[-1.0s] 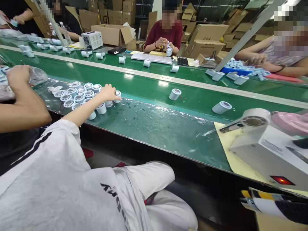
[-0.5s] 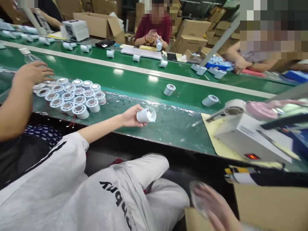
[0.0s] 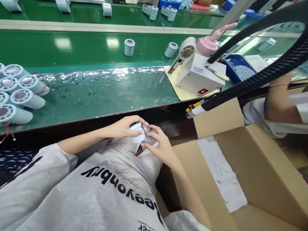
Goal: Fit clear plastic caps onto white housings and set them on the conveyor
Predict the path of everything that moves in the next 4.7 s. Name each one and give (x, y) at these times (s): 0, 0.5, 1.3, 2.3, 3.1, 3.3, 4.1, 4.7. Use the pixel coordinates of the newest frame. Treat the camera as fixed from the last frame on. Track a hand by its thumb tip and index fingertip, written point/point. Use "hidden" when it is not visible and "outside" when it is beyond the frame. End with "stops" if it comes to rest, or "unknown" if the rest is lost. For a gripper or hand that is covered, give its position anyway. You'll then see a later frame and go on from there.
white cylindrical housing: (137, 132) (134, 136) (140, 139) (179, 120) (174, 122) (178, 120) (173, 117) (156, 129)
clear plastic cap: (151, 137) (151, 139) (151, 142) (188, 126) (180, 132) (181, 130) (176, 126) hidden
left hand: (142, 133)/(145, 128) (142, 128)/(140, 135) (140, 149)/(150, 135) (178, 127)/(183, 117) (177, 127)/(178, 118) (182, 124)/(184, 117) (174, 121)/(176, 112) (160, 126)/(161, 129)
right hand: (143, 141)/(143, 136) (143, 143)/(141, 132) (151, 136)/(151, 145) (179, 130)/(182, 123) (172, 131)/(179, 127) (176, 128)/(182, 126) (169, 126)/(176, 123) outside

